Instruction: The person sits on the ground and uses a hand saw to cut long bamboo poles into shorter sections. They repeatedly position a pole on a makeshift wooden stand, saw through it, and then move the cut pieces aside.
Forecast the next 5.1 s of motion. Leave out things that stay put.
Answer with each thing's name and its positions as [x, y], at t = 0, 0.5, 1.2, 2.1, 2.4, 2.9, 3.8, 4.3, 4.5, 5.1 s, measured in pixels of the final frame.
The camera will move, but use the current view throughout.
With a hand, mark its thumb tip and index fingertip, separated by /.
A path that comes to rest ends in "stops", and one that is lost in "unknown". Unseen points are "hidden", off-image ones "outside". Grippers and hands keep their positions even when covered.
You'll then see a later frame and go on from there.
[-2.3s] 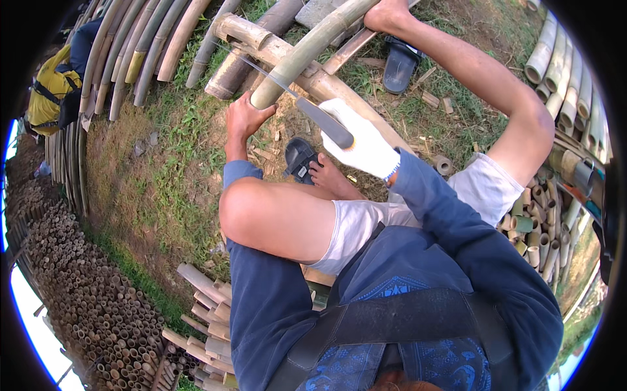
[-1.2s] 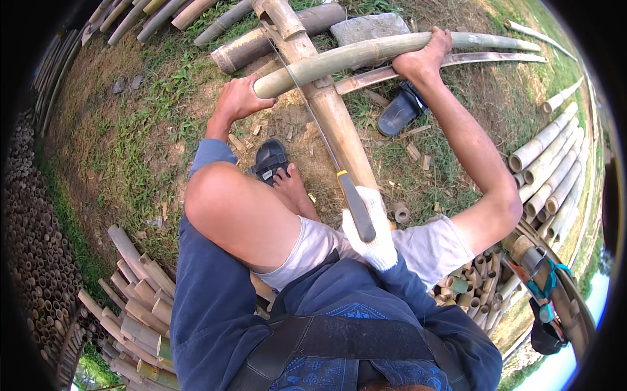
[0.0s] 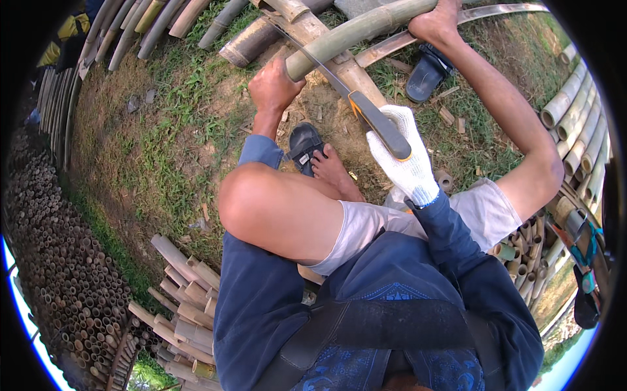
hand saw with yellow and black handle: [341, 88] [336, 86] [338, 93] [320, 64] [368, 139] [366, 134] [315, 91] [296, 96] [306, 76] [314, 94]
long gray-green bamboo pole: [372, 22] [371, 27] [361, 33] [385, 24] [377, 24] [380, 22] [394, 12] [394, 12] [394, 12] [434, 10]
short bamboo piece: hidden hidden hidden hidden hidden hidden [268, 82] [290, 137] [360, 129] hidden
left hand: [303, 80]/[284, 66] [305, 80]/[284, 67] [304, 83]/[284, 69] [307, 83]/[288, 69] [301, 89]/[282, 75] [302, 87]/[283, 71] [284, 90]/[259, 79] [297, 137]/[294, 123] [326, 129]/[320, 112] [346, 82]/[323, 61]
right hand: [373, 144]/[382, 118] [368, 145]/[375, 118] [372, 152]/[376, 126] [353, 120]/[356, 96] [408, 207]/[410, 188] [400, 197]/[403, 175] [349, 150]/[350, 127] [331, 156]/[329, 139] [354, 137]/[346, 122] [509, 227]/[519, 220]

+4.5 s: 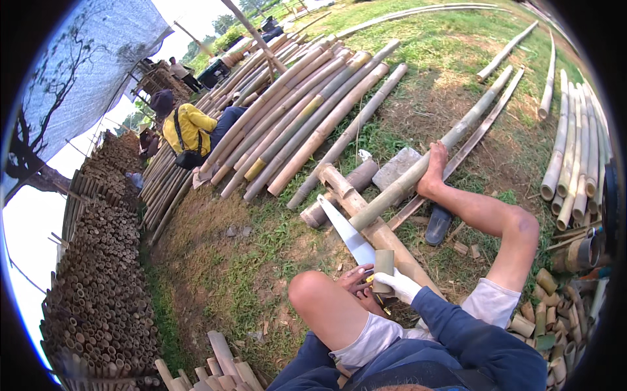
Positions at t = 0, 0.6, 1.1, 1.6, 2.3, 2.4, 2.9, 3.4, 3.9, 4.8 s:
hand saw with yellow and black handle: [353, 239] [366, 255] stops
long gray-green bamboo pole: [421, 168] [427, 167] [449, 160] [397, 145] [285, 227] [261, 231] outside hidden hidden outside
left hand: [361, 272]/[361, 264] [372, 239]/[359, 227] [385, 252]/[377, 235] [283, 241]/[272, 208] outside outside outside unknown
right hand: [378, 275]/[377, 268] [540, 313]/[550, 300] [539, 324]/[533, 318] [476, 174]/[461, 176] [360, 115]/[333, 136] [314, 122]/[289, 146] [250, 218]/[247, 237] [165, 353]/[173, 361] [148, 383]/[152, 388] [285, 240]/[279, 238]

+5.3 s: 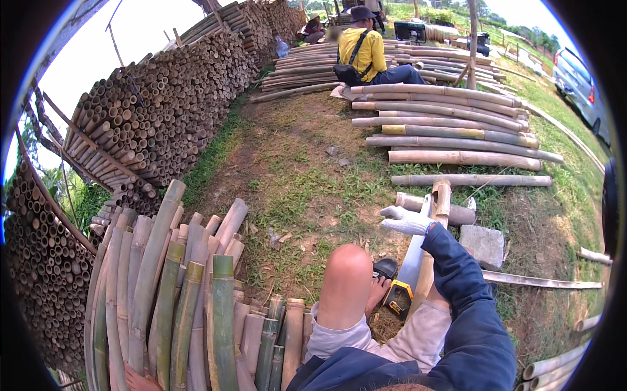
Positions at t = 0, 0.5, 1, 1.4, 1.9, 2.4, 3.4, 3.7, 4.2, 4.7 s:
hand saw with yellow and black handle: [410, 264] [410, 264] [410, 264] [410, 264] [410, 264] [410, 264] [399, 225] [438, 153] [587, 234] [518, 358]
long gray-green bamboo pole: [145, 288] [143, 266] [123, 278] [120, 264] hidden hidden hidden hidden hidden hidden
long split bamboo strip: [524, 281] [524, 281] [524, 281] [524, 281] [524, 281] [524, 281] [531, 340] [533, 358] [534, 363] [538, 374]
left hand: [148, 372]/[128, 360] [154, 327]/[143, 322] [159, 324]/[143, 325] [156, 313]/[137, 317] [254, 224]/[236, 201] [478, 279]/[502, 253] [397, 220]/[396, 218] [424, 146]/[423, 140] [565, 227]/[566, 224] [518, 354]/[525, 345]
right hand: [384, 224]/[384, 212] [386, 237]/[386, 221] [392, 238]/[392, 222] [425, 233]/[424, 215] [539, 279]/[556, 255] [504, 286]/[497, 290] [515, 345]/[514, 349] [492, 368]/[493, 371] [521, 351]/[531, 359] [491, 386]/[496, 379]

